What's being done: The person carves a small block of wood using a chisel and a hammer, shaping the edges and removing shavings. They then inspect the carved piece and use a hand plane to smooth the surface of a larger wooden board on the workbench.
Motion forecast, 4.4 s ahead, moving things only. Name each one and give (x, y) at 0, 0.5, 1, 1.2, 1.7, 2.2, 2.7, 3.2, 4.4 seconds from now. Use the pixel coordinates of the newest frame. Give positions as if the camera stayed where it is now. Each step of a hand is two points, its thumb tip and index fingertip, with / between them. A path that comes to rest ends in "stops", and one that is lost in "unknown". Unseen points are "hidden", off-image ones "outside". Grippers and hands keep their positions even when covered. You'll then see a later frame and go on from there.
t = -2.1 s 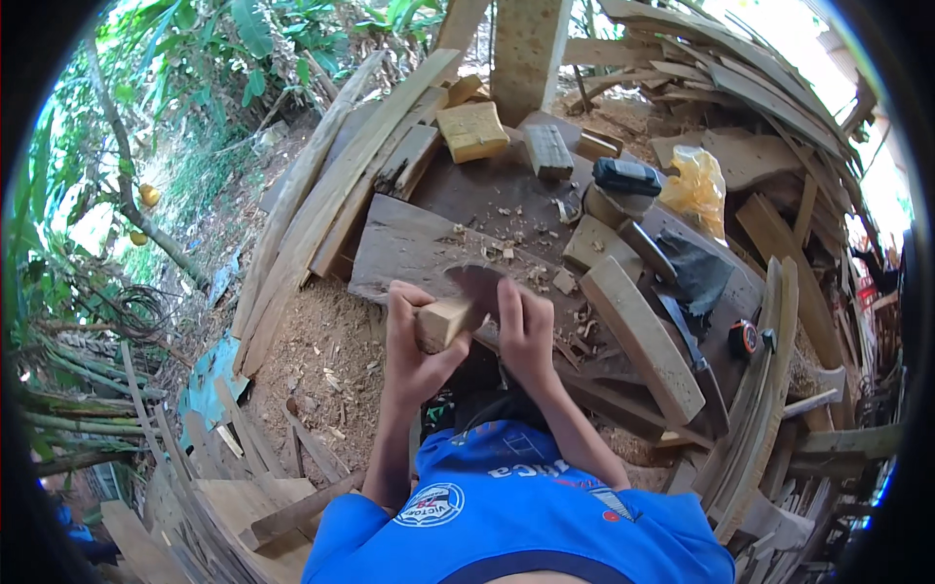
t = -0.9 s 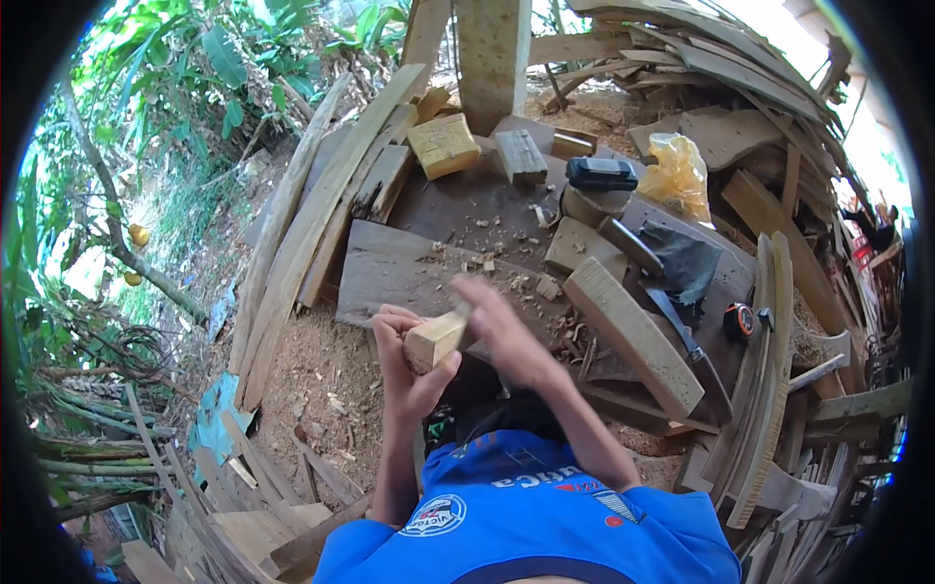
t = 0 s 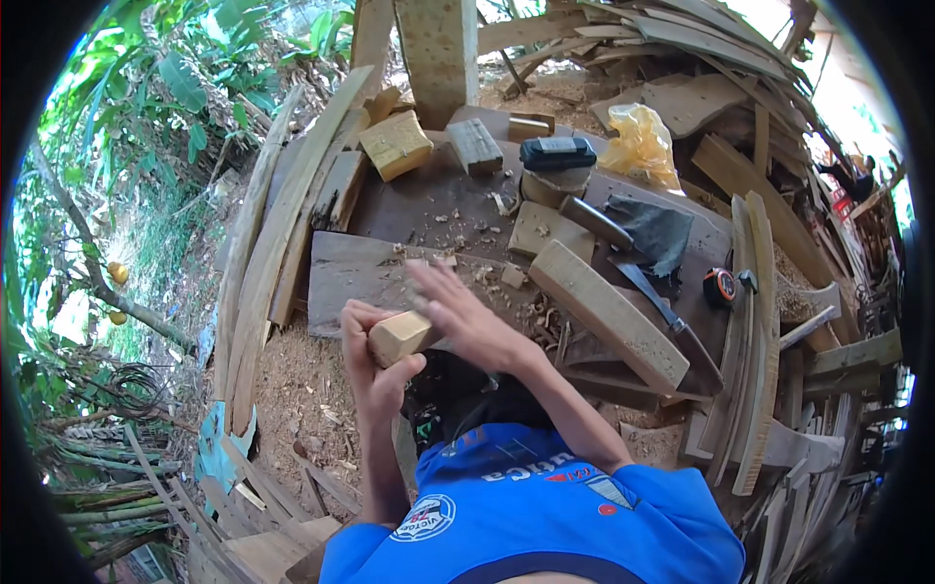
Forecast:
carved wooden handle block: (402, 336) (399, 329) (409, 351) (418, 331) (417, 332) (421, 341) (436, 349) (434, 342) (482, 321)
round sandpaper disc: (425, 304) (430, 297) (408, 340) (436, 278) (439, 300) (430, 327) (445, 320) (447, 306) (449, 302)
left hand: (416, 358)/(384, 325) (406, 349)/(373, 324) (427, 359)/(403, 329) (428, 358)/(399, 324) (431, 343)/(397, 323) (436, 346)/(402, 326) (448, 365)/(416, 335) (447, 351)/(404, 333) (471, 353)/(450, 319)
right hand: (426, 319)/(405, 277) (435, 304)/(420, 268) (429, 320)/(401, 269) (445, 292)/(427, 254) (453, 303)/(434, 267) (445, 316)/(419, 280) (461, 332)/(421, 295) (459, 305)/(444, 306) (486, 302)/(478, 283)

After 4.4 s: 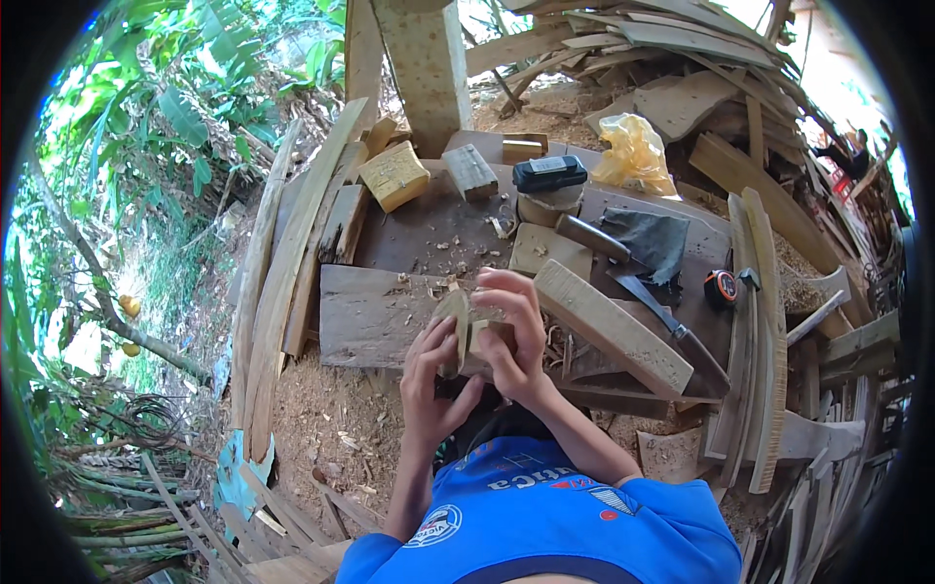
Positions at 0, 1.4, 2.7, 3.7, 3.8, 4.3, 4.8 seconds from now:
carved wooden handle block: (484, 345) (495, 330) (512, 327) (511, 342) (505, 350) (525, 397) (547, 397)
round sandpaper disc: (453, 327) (517, 335) hidden (487, 343) (492, 347) (492, 395) (506, 430)
left hand: (477, 375)/(455, 343) (503, 328)/(523, 298) (494, 335)/(500, 305) (505, 353)/(495, 315) (510, 353)/(502, 316) (529, 415)/(531, 385) (545, 454)/(550, 425)
right hand: (486, 326)/(477, 308) (517, 332)/(518, 317) (528, 323)/(522, 313) (530, 322)/(526, 316) (522, 336)/(519, 329) (515, 405)/(514, 394) (526, 434)/(506, 397)

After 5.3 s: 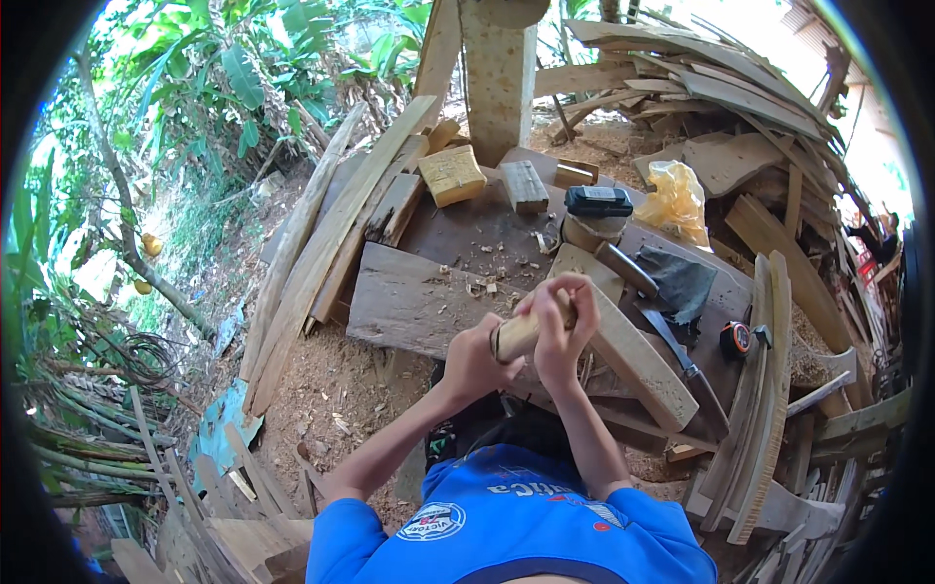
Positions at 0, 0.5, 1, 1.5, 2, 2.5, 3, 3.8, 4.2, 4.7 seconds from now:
carved wooden handle block: (526, 331) (518, 335) (537, 397) (547, 399) (528, 296) (524, 353) (518, 354) (552, 398) (511, 337) (582, 407)
round sandpaper disc: (495, 343) (496, 342) (514, 410) (519, 419) (493, 309) (505, 399) (483, 411) (515, 460) (480, 347) (536, 447)
left hand: (520, 353)/(506, 330) (530, 365)/(526, 336) (525, 460)/(543, 433) (551, 441)/(555, 423) (503, 319)/(492, 294) (524, 428)/(527, 403) (519, 424)/(518, 403) (512, 490)/(535, 473) (503, 361)/(494, 338) (558, 482)/(572, 458)
right hand: (542, 291)/(552, 288) (522, 306)/(534, 304) (545, 409)/(573, 404) (559, 375)/(558, 377) (550, 254)/(565, 238) (517, 322)/(514, 305) (492, 360)/(476, 335) (606, 419)/(581, 407) (520, 307)/(534, 298) (605, 449)/(585, 412)

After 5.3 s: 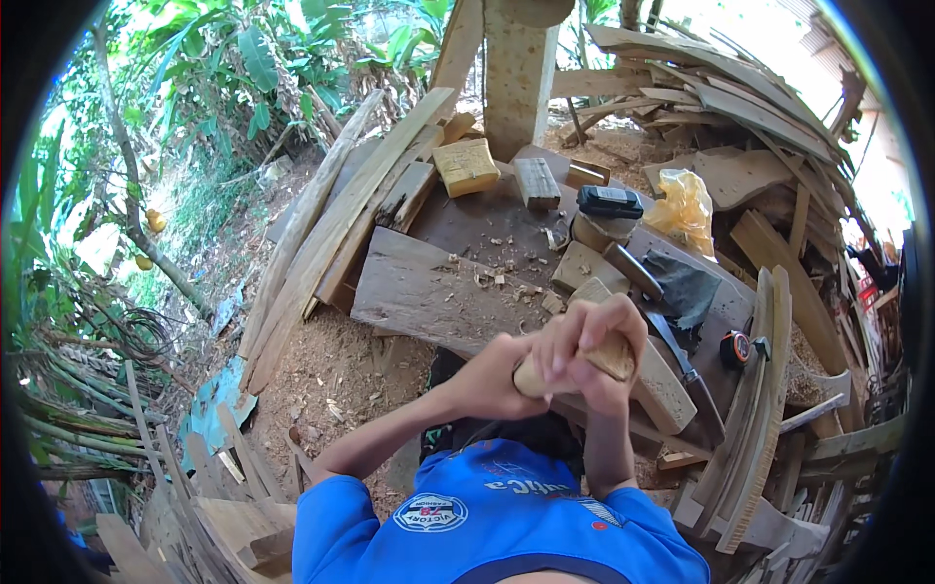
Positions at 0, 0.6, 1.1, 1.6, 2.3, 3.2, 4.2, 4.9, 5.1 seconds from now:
carved wooden handle block: (573, 368) (545, 326) (554, 407) (526, 333) (477, 313) (496, 337) (480, 350) (511, 336) (524, 342)
round sandpaper disc: (517, 380) (510, 351) hidden hidden (503, 319) (457, 333) (448, 319) (488, 320) (502, 325)
left hand: (547, 401)/(554, 366) (543, 367)/(537, 344) (534, 455)/(550, 437) (522, 357)/(512, 317) (514, 337)/(498, 303) (449, 339)/(492, 281) (508, 360)/(482, 318) (538, 329)/(520, 308) (547, 352)/(537, 323)
right hand: (564, 360)/(584, 342) (525, 318)/(542, 304) (562, 449)/(555, 431) (490, 334)/(509, 312) (470, 383)/(469, 365) (492, 387)/(501, 350) (489, 404)/(491, 384) (500, 368)/(516, 352) (497, 379)/(514, 349)

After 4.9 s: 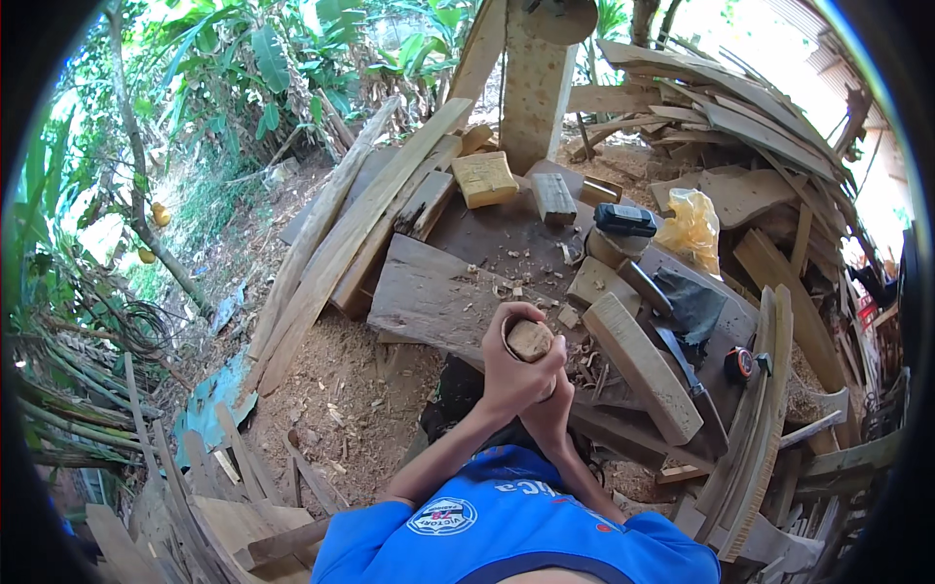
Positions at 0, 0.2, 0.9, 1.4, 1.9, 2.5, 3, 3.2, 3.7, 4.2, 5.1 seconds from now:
carved wooden handle block: (530, 347) (543, 354) (550, 412) (549, 358) (566, 383) (549, 360) (552, 410) (538, 355) (533, 334) (544, 389) (506, 402)
round sandpaper disc: (511, 331) (526, 337) (549, 383) (528, 349) (549, 365) (533, 366) hidden hidden hidden (522, 413) hidden
left hand: (559, 341)/(543, 320) (568, 364)/(559, 335) (555, 445)/(573, 418) (575, 364)/(560, 336) (573, 426)/(606, 377) (580, 359)/(561, 337) (559, 442)/(591, 388) (571, 364)/(550, 323) (568, 364)/(559, 327) (517, 454)/(616, 400) (516, 452)/(543, 415)
right hand: (517, 378)/(532, 363) (512, 389)/(530, 360) (509, 476)/(499, 464) (517, 402)/(530, 368) (510, 458)/(490, 430) (531, 394)/(547, 371) (519, 479)/(512, 456) (515, 407)/(534, 372) (511, 396)/(515, 384) (550, 478)/(532, 478) (535, 461)/(500, 357)

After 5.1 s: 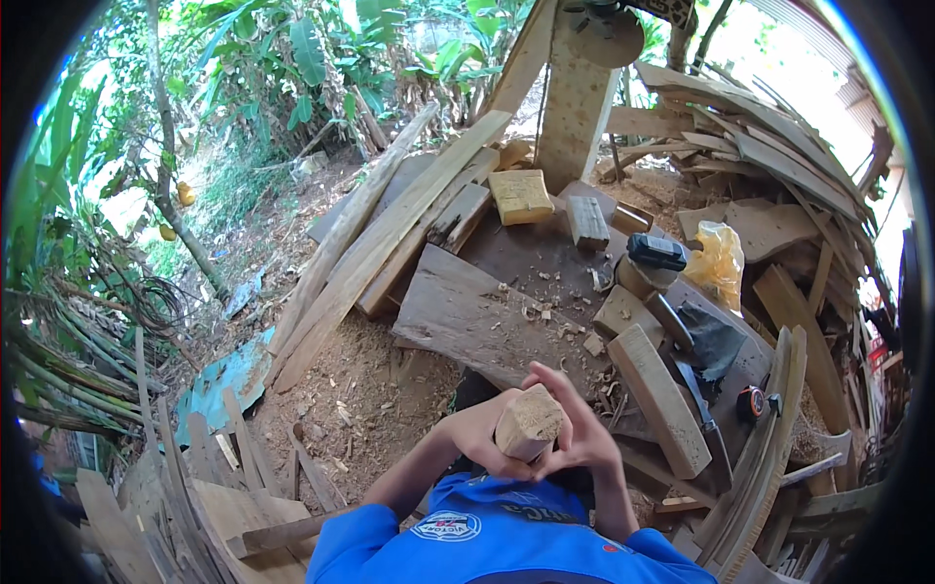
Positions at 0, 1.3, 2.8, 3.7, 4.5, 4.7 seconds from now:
carved wooden handle block: (529, 423) (597, 423) (633, 316) (668, 398) (568, 362) (482, 356)
round sandpaper disc: hidden (551, 427) (603, 325) (534, 342) (544, 296) (544, 296)
left hand: (534, 472)/(563, 438) (565, 462)/(579, 439) (615, 347)/(615, 319) (547, 366)/(555, 334) (504, 335)/(511, 341) (446, 341)/(438, 340)
right hand: (550, 482)/(525, 378) (587, 426)/(605, 414) (656, 282)/(661, 282) (742, 370)/(745, 349) (612, 384)/(625, 337) (677, 350)/(692, 320)

